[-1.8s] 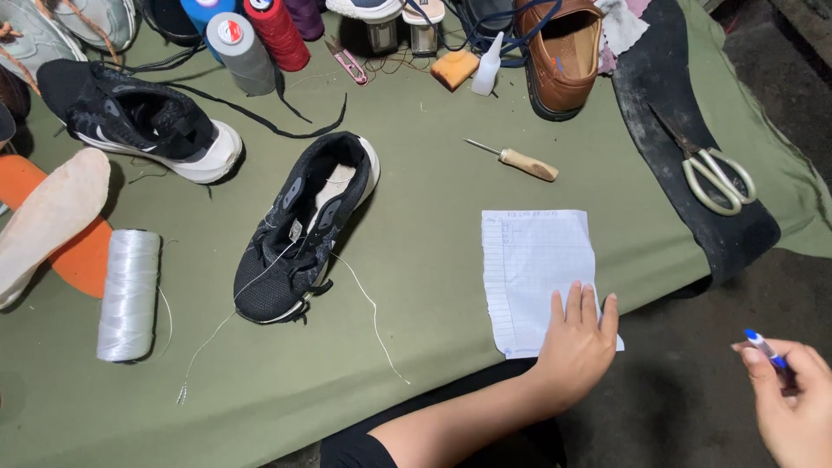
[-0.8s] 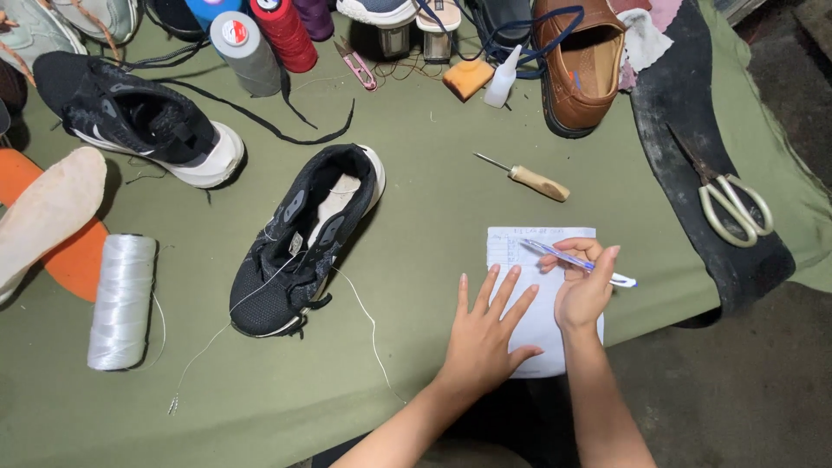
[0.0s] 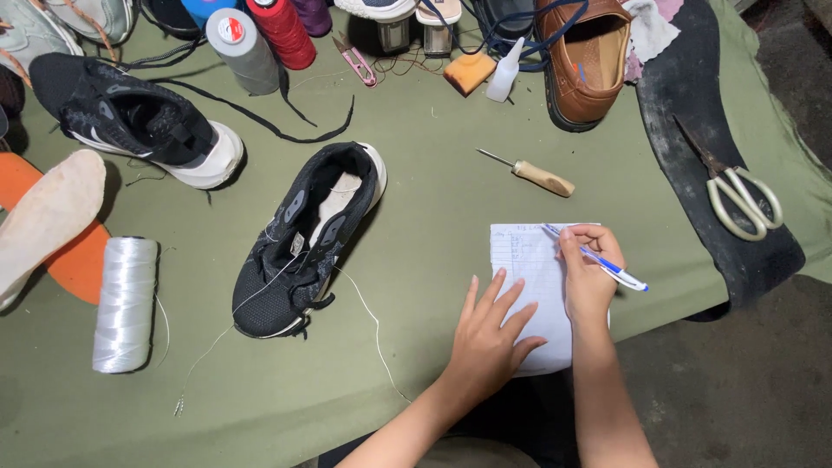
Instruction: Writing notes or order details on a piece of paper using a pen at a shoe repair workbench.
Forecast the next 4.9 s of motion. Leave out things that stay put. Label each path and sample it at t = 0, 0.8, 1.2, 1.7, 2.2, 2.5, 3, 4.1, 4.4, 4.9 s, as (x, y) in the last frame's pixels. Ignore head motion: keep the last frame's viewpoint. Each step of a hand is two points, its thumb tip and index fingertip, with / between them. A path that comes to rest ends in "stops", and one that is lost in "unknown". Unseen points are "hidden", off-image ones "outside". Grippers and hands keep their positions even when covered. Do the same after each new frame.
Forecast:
blue and white ballpoint pen: (597, 257) (594, 264) (587, 267) (583, 261) (593, 263) (592, 262) (583, 267) stops
left hand: (545, 338)/(534, 312) (553, 335)/(538, 284) (550, 328)/(537, 283) (551, 326)/(539, 282) stops
right hand: (566, 230)/(568, 234) (560, 235)/(566, 239) (552, 240)/(560, 245) (548, 239)/(552, 245) (557, 233)/(564, 259) (557, 233)/(563, 258) (548, 239)/(555, 263) stops

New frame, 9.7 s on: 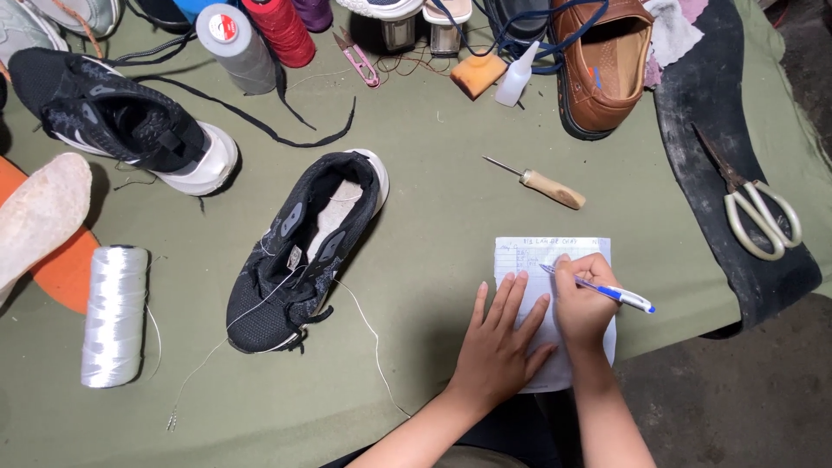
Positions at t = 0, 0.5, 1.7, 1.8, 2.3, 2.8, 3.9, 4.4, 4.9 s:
blue and white ballpoint pen: (597, 287) (597, 288) (589, 282) (602, 287) (592, 284) (590, 282) (599, 288) (625, 295) (747, 306)
left hand: (556, 343)/(546, 299) (554, 343)/(541, 300) (553, 342)/(538, 298) (553, 342)/(538, 298) (554, 342)/(538, 298) (554, 341)/(537, 298) (552, 344)/(534, 305) (550, 344)/(534, 304) (552, 407)/(541, 380)
right hand: (566, 256)/(568, 282) (565, 255)/(568, 282) (557, 254)/(563, 280) (567, 256)/(571, 281) (556, 254)/(561, 279) (553, 253)/(559, 280) (567, 255)/(570, 278) (602, 254)/(603, 273) (724, 306)/(718, 297)

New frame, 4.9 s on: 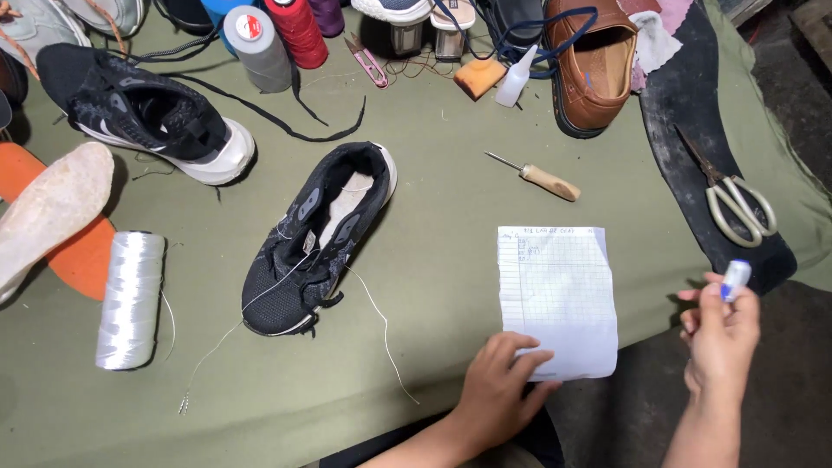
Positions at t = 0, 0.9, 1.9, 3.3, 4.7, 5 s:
white sheet of grid paper: (556, 302) (554, 298) (537, 305) (514, 303) stops
blue and white ballpoint pen: (731, 286) (681, 275) (608, 278) (616, 278) (614, 257) (624, 252)
left hand: (556, 378)/(545, 353) (581, 380)/(590, 308) (557, 348)/(540, 280) (561, 358)/(553, 289) stops
right hand: (709, 286)/(704, 279) (700, 255)/(639, 236) (579, 250)/(581, 252) (581, 250)/(589, 259) (583, 225)/(586, 248) (593, 222)/(595, 245)

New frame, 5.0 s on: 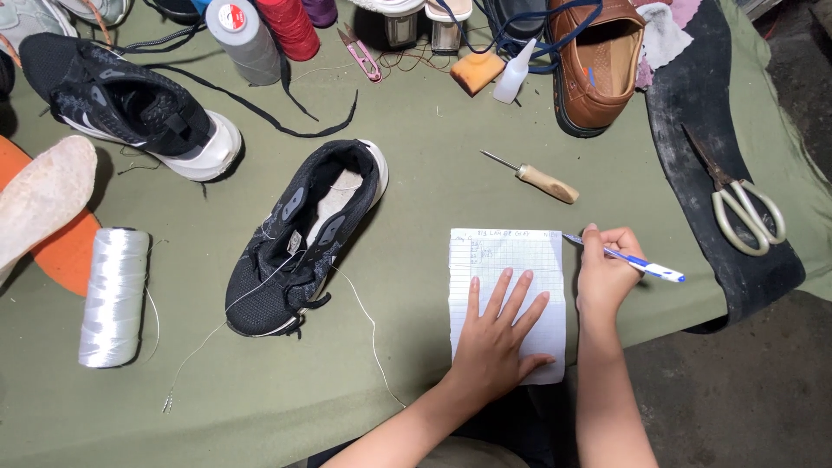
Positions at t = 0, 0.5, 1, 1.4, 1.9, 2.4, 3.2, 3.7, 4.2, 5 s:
blue and white ballpoint pen: (624, 257) (617, 256) (614, 256) (614, 256) (612, 255) (613, 258) (618, 259) (607, 254) (603, 254) (633, 255)
left hand: (552, 363)/(547, 295) (583, 336)/(559, 273) (580, 329)/(566, 268) stops
right hand: (593, 225)/(594, 249) (591, 228)/(589, 241) (591, 229)/(587, 242) (590, 228)/(586, 241) (590, 228)/(587, 240) (591, 233)/(587, 245) (585, 224)/(591, 234) (573, 229)/(574, 239) (570, 228)/(571, 239) (615, 221)/(623, 225)

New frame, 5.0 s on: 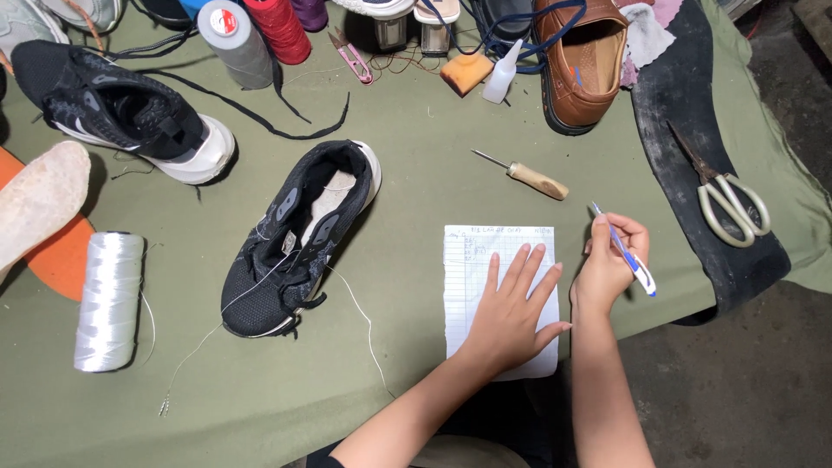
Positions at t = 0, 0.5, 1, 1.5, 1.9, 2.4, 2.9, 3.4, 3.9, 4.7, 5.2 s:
blue and white ballpoint pen: (623, 250) (604, 252) (610, 252) (608, 251) (561, 281) (504, 273) (504, 273) (593, 280) (609, 267) (587, 258) (589, 256)
left hand: (572, 325)/(556, 268) (558, 337)/(542, 278) (556, 365)/(550, 296) (557, 367)/(548, 297) (490, 346)/(463, 301) (489, 343)/(463, 297) (488, 341)/(463, 297) (490, 345)/(464, 297) (561, 357)/(547, 290) (560, 354)/(548, 285) (526, 390)/(523, 318)
right hand: (604, 217)/(612, 220) (577, 218)/(583, 225) (582, 219)/(587, 229) (582, 219)/(587, 228) (518, 261)/(526, 265) (470, 253)/(478, 273) (469, 253)/(477, 274) (565, 247)/(572, 266) (577, 238)/(580, 251) (556, 232)/(561, 236) (553, 232)/(563, 246)

